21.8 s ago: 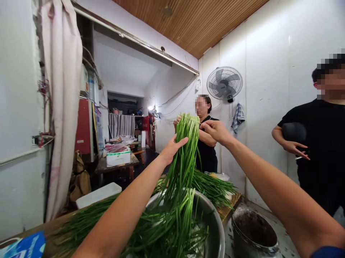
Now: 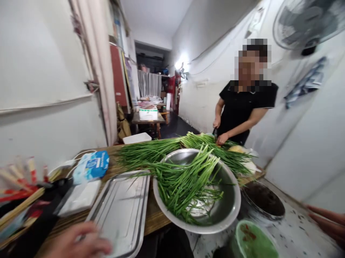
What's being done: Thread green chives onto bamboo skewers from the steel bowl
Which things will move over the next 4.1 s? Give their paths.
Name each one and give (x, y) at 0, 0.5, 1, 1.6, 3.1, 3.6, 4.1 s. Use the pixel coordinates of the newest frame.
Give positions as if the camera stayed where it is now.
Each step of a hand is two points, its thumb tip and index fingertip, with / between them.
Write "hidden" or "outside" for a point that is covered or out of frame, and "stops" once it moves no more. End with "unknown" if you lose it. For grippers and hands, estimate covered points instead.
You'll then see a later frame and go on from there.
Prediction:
thin bamboo skewer: hidden (246, 168) (231, 165) (224, 161) (223, 164) (238, 171) (241, 177)
few green chive stalks: hidden hidden hidden (210, 176) (210, 177) (223, 184) (225, 189)

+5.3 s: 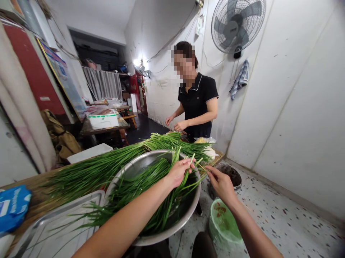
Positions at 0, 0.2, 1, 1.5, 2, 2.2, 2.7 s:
left hand: (193, 163)/(196, 161) (193, 163)/(196, 161) (197, 168)/(201, 167) (191, 169)/(189, 167) (191, 157)/(192, 158) (192, 157)/(193, 156) (193, 159)/(195, 158)
right hand: (208, 173)/(205, 168) (208, 173)/(205, 168) (206, 172)/(205, 164) (207, 171)/(207, 162) (206, 169)/(204, 161) stops

